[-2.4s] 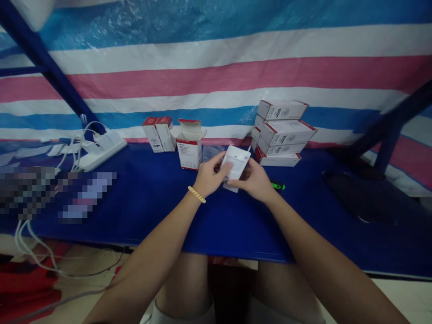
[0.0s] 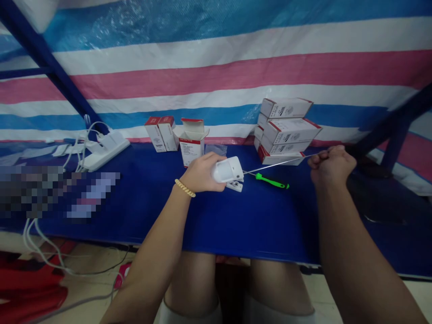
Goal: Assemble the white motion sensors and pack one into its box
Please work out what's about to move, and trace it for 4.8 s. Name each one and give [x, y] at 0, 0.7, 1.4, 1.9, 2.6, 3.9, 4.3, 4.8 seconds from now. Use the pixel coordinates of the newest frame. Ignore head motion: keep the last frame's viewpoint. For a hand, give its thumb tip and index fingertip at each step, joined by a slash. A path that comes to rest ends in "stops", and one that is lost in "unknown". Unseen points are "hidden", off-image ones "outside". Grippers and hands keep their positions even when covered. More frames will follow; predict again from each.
white motion sensor with antenna: [228, 170] [237, 166] [239, 168] [239, 164] [236, 165] [237, 173] [240, 171] [245, 163]
left hand: [224, 183]/[227, 161] [239, 179]/[231, 156] [239, 184]/[226, 167] [240, 177]/[224, 161] [233, 181]/[228, 157] [233, 184]/[236, 162] [234, 184]/[240, 161] [242, 179]/[238, 150]
right hand: [334, 142]/[330, 149] [268, 152]/[263, 149] [247, 173]/[242, 170] [251, 167]/[249, 166] [247, 165]/[245, 165] [260, 162]/[249, 148] [240, 172]/[247, 155] [248, 163]/[248, 155]

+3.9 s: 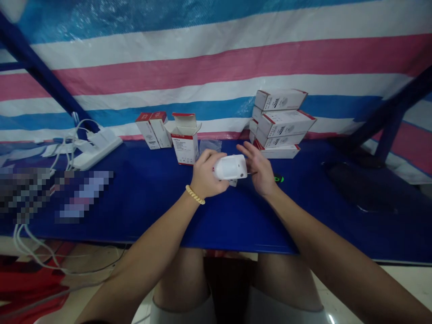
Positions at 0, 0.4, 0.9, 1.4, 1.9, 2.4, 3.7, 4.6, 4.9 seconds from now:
white motion sensor with antenna: [230, 167] [234, 166] [239, 158] [242, 155] [231, 153] [237, 153] [251, 157] [290, 176] [278, 180]
clear plastic bag: [210, 146] [210, 146] [210, 146] [210, 146] [210, 146] [210, 146] [211, 149] [233, 150] [233, 147]
left hand: [226, 179]/[229, 156] [228, 179]/[233, 155] [236, 174]/[231, 145] [249, 170]/[238, 145] [235, 165]/[224, 144] [240, 169]/[230, 143] [217, 167]/[216, 159] [200, 144]/[207, 141] [201, 142]/[207, 140]
right hand: [252, 156]/[242, 142] [233, 167]/[241, 149] [241, 158]/[242, 150] [242, 158]/[243, 149] [319, 154]/[326, 154] [236, 160]/[245, 141] [247, 154]/[260, 145] [295, 158]/[274, 162] [281, 178]/[261, 172]

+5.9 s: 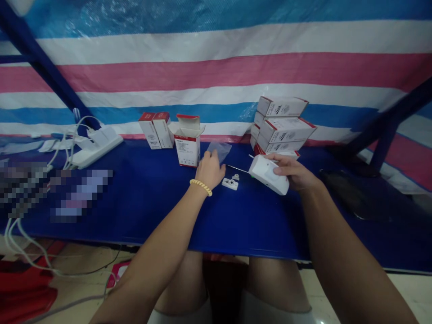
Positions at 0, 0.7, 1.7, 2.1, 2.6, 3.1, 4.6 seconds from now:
white motion sensor with antenna: [269, 175] [245, 193] [221, 182] [216, 180] [216, 176] [217, 177] [213, 173]
green and black screwdriver: [240, 170] [240, 170] [259, 179] [271, 161] [266, 166] [266, 166] [262, 166]
left hand: [222, 164]/[217, 151] [218, 164]/[218, 154] [226, 194]/[227, 174] [224, 193]/[222, 175] [224, 188]/[224, 171] [224, 189]/[223, 173] [224, 183]/[218, 165]
right hand: [272, 172]/[264, 161] [240, 194]/[232, 184] [263, 188]/[268, 183] [282, 149]/[286, 154] [275, 156]/[277, 158] [275, 156]/[279, 158] [272, 154]/[272, 159]

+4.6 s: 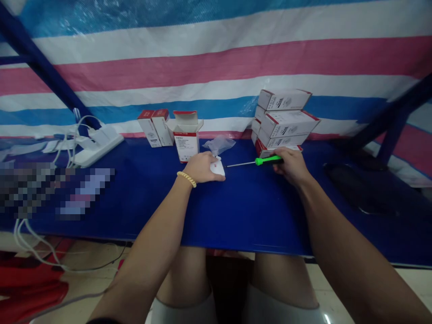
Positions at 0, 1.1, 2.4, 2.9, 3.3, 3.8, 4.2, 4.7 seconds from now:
green and black screwdriver: [263, 161] [263, 161] [263, 157] [264, 159] [269, 158] [269, 158] [273, 152] [271, 157]
left hand: [225, 179]/[218, 162] [226, 180]/[218, 162] [225, 179]/[218, 163] [226, 180]/[219, 163] [226, 184]/[220, 166] [231, 170]/[228, 169] [227, 167]/[222, 168] [226, 162]/[220, 163]
right hand: [273, 149]/[273, 154] [276, 143]/[273, 153] [275, 156]/[278, 146] [274, 147]/[272, 151] [285, 155]/[281, 149] [285, 153]/[281, 148] [288, 152]/[288, 145] [280, 163]/[281, 155]

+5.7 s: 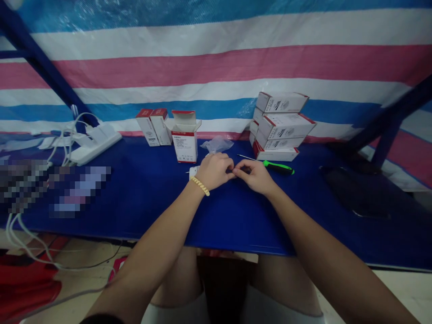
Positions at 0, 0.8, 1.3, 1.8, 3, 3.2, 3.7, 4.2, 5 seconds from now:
white motion sensor with antenna: [207, 174] [224, 175] [231, 178] [232, 180] [235, 183] stops
white sensor front cover: hidden [227, 173] [232, 177] [233, 179] [235, 177] [236, 171] [237, 166] [225, 149] [220, 156]
left hand: [233, 173]/[229, 170] [220, 186]/[223, 163] [224, 190]/[231, 168] [224, 191]/[233, 171] [232, 193]/[234, 170] [236, 186]/[235, 162] [228, 152]/[223, 147] [220, 161]/[219, 140] [216, 163]/[218, 150]
right hand: [232, 169]/[234, 173] [228, 181]/[228, 163] [232, 187]/[228, 170] [232, 189]/[228, 174] [233, 186]/[230, 172] [234, 180]/[232, 165] [242, 157]/[246, 162] [233, 183]/[235, 155] [238, 171]/[237, 164]

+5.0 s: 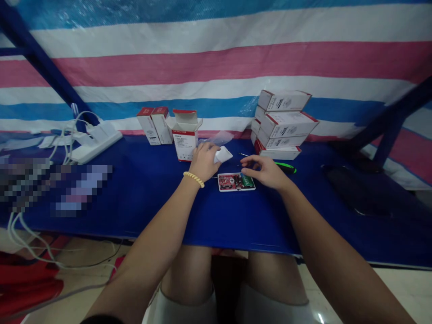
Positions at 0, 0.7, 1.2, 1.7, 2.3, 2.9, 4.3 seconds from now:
left hand: [218, 162]/[220, 149] [235, 194]/[237, 172] [232, 191]/[238, 176] [232, 191]/[237, 176] [234, 190]/[237, 168] [231, 162]/[223, 167] [221, 155]/[215, 161]
right hand: [240, 170]/[239, 163] [241, 189]/[238, 172] [243, 190]/[239, 171] [242, 190]/[239, 174] [242, 191]/[240, 172] [243, 188]/[239, 170] [242, 192]/[236, 171]

